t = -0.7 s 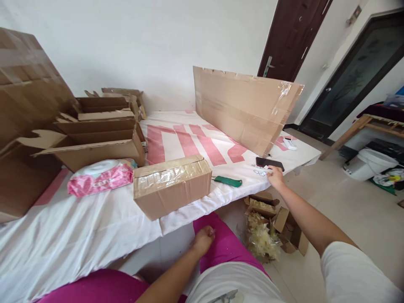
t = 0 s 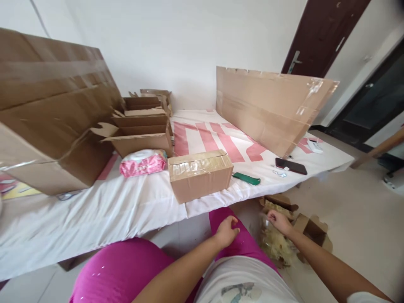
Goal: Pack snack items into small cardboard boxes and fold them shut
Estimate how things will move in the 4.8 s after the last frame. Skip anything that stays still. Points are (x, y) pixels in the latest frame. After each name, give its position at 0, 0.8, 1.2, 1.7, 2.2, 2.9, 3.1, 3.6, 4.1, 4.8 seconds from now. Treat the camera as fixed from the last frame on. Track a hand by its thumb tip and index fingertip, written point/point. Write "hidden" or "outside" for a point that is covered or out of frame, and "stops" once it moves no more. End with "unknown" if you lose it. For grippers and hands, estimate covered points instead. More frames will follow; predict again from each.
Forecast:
small taped cardboard box: (201, 176) (207, 172) (210, 172) (206, 174) (208, 174) (210, 173) (211, 171) (212, 170) (212, 170) (206, 176)
green utility knife: (246, 178) (246, 178) (241, 176) (218, 171) (183, 163) (201, 163) (214, 158) (245, 164) (251, 178) (251, 178)
left hand: (244, 232)/(242, 226) (196, 177)/(198, 170) (201, 180)/(201, 171) (200, 180)/(200, 171) (200, 181)/(200, 170) (200, 180)/(200, 171) (199, 180)/(199, 171) (168, 177)/(167, 170) (163, 175)/(161, 176) (173, 181)/(169, 180)
right hand: (267, 220)/(270, 222) (262, 188)/(261, 189) (239, 173)/(237, 171) (198, 161)/(187, 160) (193, 166)/(179, 164) (212, 160)/(204, 162) (224, 156)/(217, 160) (244, 166)/(242, 164) unknown

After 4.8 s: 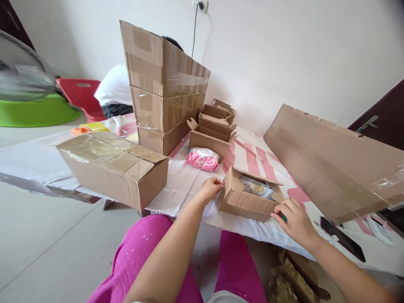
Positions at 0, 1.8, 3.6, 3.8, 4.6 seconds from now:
small taped cardboard box: (251, 196) (269, 194) (258, 191) (254, 186) (217, 170)
white snack pouch: (256, 187) (256, 187) (264, 186) (316, 172) (274, 211)
small white sticker: (223, 185) (329, 236) hidden hidden hidden
left hand: (225, 187)/(223, 184) (257, 203)/(263, 200) (238, 197)/(237, 189) (230, 189)/(226, 185) (199, 175)/(196, 165)
right hand: (274, 211)/(277, 214) (329, 237)/(335, 239) (272, 187)/(275, 188) (330, 186)/(330, 188) (278, 215)/(278, 211)

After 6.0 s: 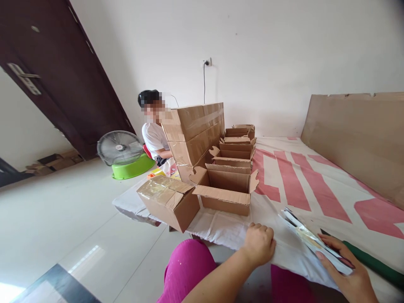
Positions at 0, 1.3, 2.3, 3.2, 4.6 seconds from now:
white snack pouch: (312, 240) (306, 242) (301, 193) (284, 224) (229, 199)
left hand: (274, 242)/(270, 240) (282, 237)/(279, 215) (289, 201)/(281, 187) (273, 237)/(261, 221) (230, 209)/(214, 190)
right hand: (320, 252)/(322, 241) (314, 259)/(311, 237) (322, 207)/(318, 202) (310, 253)/(296, 222) (252, 233)/(249, 229)

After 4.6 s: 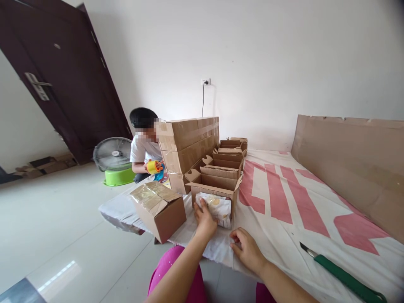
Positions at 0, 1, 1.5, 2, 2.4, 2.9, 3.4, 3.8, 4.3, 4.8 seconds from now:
small taped cardboard box: (158, 210) (158, 210) (158, 210) (212, 223) (266, 237) (282, 239) stops
green utility knife: (344, 276) (344, 276) (344, 276) (344, 276) (344, 276) (349, 282) (303, 211) (259, 213) (290, 222) (349, 230)
white snack pouch: (215, 210) (216, 194) (213, 193) stops
left hand: (215, 220)/(200, 199) (216, 204)/(207, 192) (168, 220)/(165, 216) (137, 209)/(133, 206) (225, 223)/(226, 214) (257, 238)/(259, 225) stops

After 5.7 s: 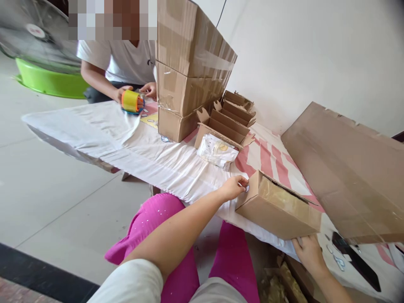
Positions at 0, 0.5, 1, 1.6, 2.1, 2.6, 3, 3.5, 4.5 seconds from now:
small taped cardboard box: (278, 206) (278, 206) (278, 206) (278, 206) (278, 206) (278, 206) (278, 206) (283, 212) (276, 210)
small white sticker: (246, 187) (247, 187) (254, 188) (285, 245) (331, 241) (346, 262) hidden hidden hidden
left hand: (245, 191)/(248, 185) (247, 190)/(244, 188) (255, 192)/(253, 192) (278, 241)/(282, 246) (274, 236)/(278, 241) (274, 235)/(281, 241) (260, 192)/(261, 181) (266, 204)/(268, 212) (271, 224)/(278, 215)
right hand: (292, 235)/(291, 232) (297, 243)/(296, 238) (296, 254)/(296, 242) (296, 256)/(296, 242) (329, 235)/(327, 246) (341, 263)/(353, 271) (332, 233)/(325, 230) (313, 238)/(296, 220) (294, 224)/(300, 199)

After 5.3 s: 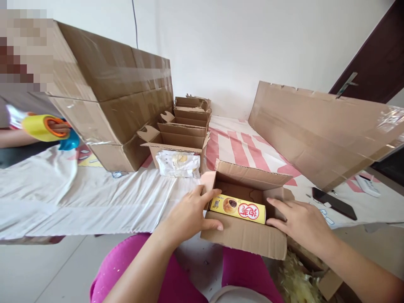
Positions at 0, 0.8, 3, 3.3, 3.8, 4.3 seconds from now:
small taped cardboard box: (246, 208) (251, 204) hidden hidden (164, 173) (175, 179)
yellow snack box: (238, 209) (239, 200) (260, 190) (254, 193) stops
left hand: (223, 226)/(220, 192) (221, 203)/(221, 180) unknown
right hand: (268, 217)/(267, 200) (258, 210)/(244, 189) (269, 207)/(273, 194) (262, 209)/(268, 195) (265, 210)/(272, 197) (260, 211)/(267, 200)

